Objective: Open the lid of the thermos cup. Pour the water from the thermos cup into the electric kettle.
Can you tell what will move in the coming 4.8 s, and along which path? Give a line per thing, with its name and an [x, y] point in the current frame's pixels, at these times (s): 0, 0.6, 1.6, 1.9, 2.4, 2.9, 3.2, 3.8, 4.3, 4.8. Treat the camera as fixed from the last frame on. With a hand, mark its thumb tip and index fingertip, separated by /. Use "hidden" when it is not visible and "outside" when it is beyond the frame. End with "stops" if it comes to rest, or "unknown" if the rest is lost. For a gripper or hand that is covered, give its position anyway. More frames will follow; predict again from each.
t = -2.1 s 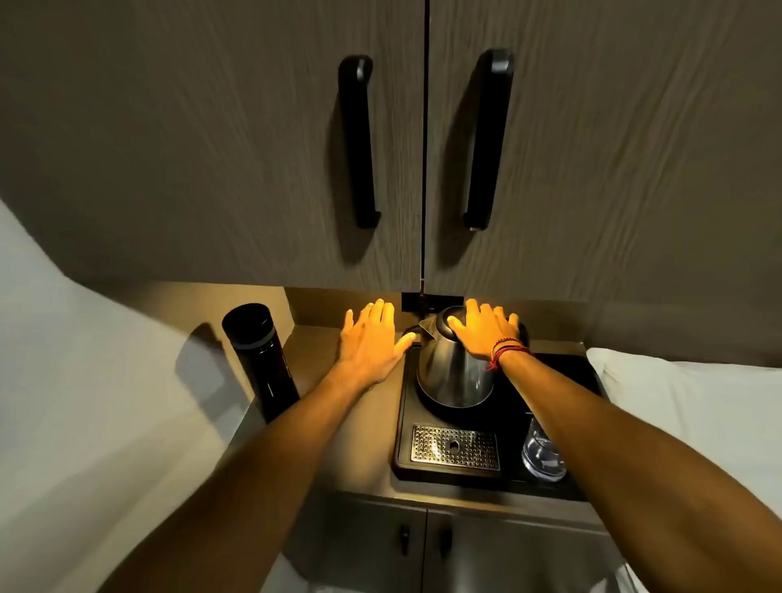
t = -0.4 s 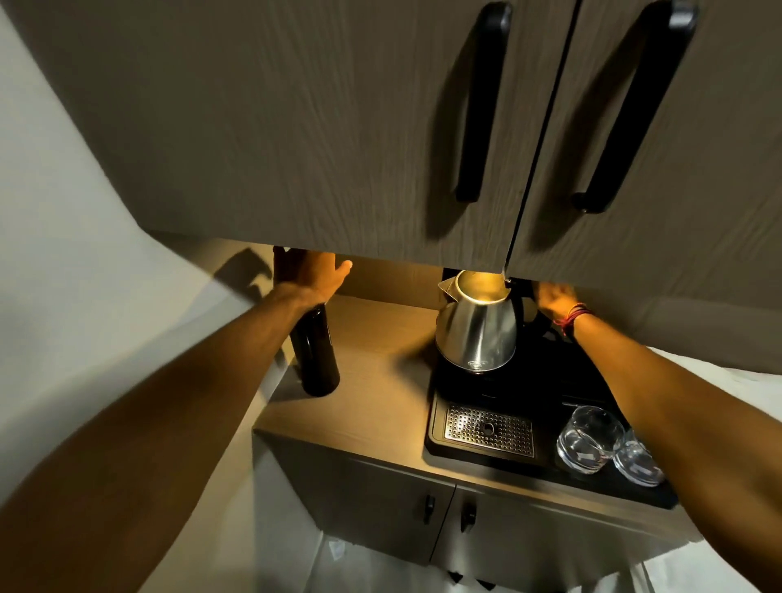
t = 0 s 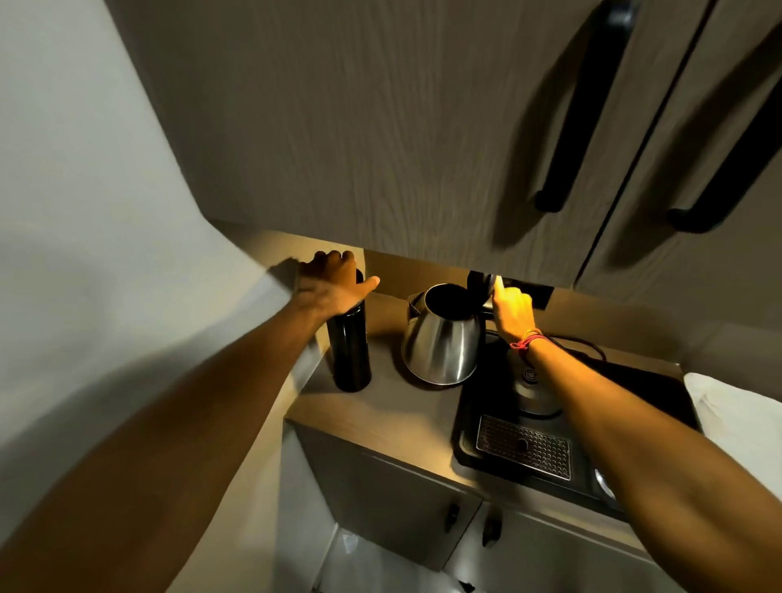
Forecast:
black thermos cup: [348, 342] [348, 342] [348, 342] [348, 342] [348, 342] [345, 339] [344, 346] [347, 334] [350, 326] [352, 327]
round black thermos lid: [343, 279] [347, 280] [375, 298] [373, 392] [365, 407] stops
steel electric kettle with hinged lid: [442, 339] [418, 351] stops
left hand: [374, 281]/[344, 264] [358, 301]/[352, 265] [395, 324]/[380, 286] [384, 410]/[375, 371] [367, 368]/[332, 356] [367, 322]/[333, 299] [378, 324]/[348, 295] [399, 334]/[377, 292] stops
right hand: [507, 328]/[503, 337] [462, 310]/[462, 303] [454, 292]/[463, 282] [457, 297]/[466, 279] [457, 300]/[464, 280] [457, 300]/[465, 283] [458, 300]/[465, 285] [457, 299]/[468, 288] stops

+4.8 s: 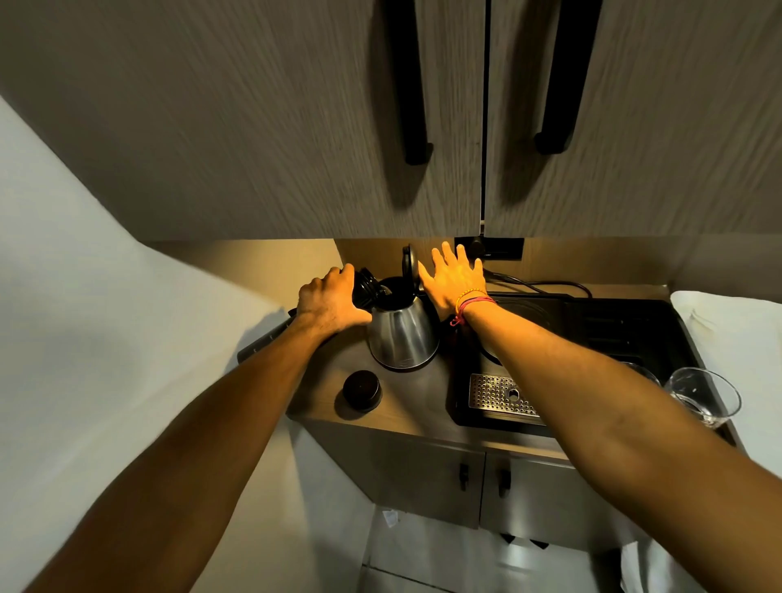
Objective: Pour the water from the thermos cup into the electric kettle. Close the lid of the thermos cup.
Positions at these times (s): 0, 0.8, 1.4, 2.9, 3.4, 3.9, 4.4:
black thermos cup: [308, 318] [303, 318] [327, 322] [268, 337] [268, 337] [268, 337] [317, 338]
round black thermos lid: [362, 390] [362, 390] [362, 390] [365, 392] [362, 326] [318, 271] [319, 274]
steel electric kettle with hinged lid: [402, 326] [402, 326] [402, 326] [392, 337] [396, 339] [389, 337] [389, 337]
left hand: [367, 317]/[348, 281] [362, 315]/[344, 278] [377, 306]/[349, 274] [383, 399]/[369, 365] [379, 328]/[359, 292] [335, 289]/[320, 255] [332, 300]/[330, 264]
right hand: [421, 267]/[438, 252] [420, 266]/[439, 255] [420, 265]/[442, 256] [368, 296]/[375, 271] [374, 314]/[373, 277] [327, 325]/[336, 279] [323, 322]/[335, 294]

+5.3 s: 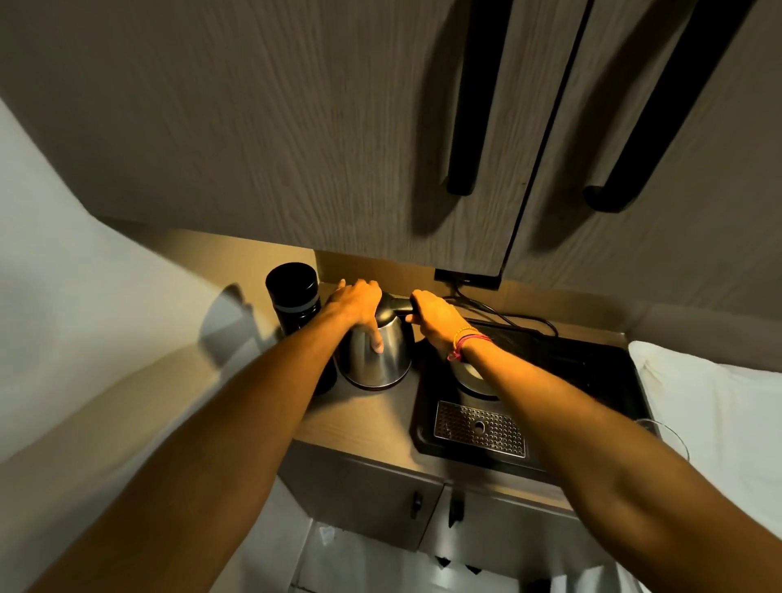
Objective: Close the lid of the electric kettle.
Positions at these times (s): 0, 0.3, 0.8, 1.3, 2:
steel electric kettle with hinged lid: [375, 346] [395, 326] [496, 345] [499, 348] [503, 352]
left hand: [385, 350]/[370, 298] [414, 329]/[398, 285] [513, 351]/[503, 310] [515, 352]/[505, 295] [521, 350]/[497, 279]
right hand: [412, 316]/[418, 313] [465, 310]/[471, 314] [547, 314]/[547, 306] [552, 326]/[561, 303] [561, 352]/[574, 302]

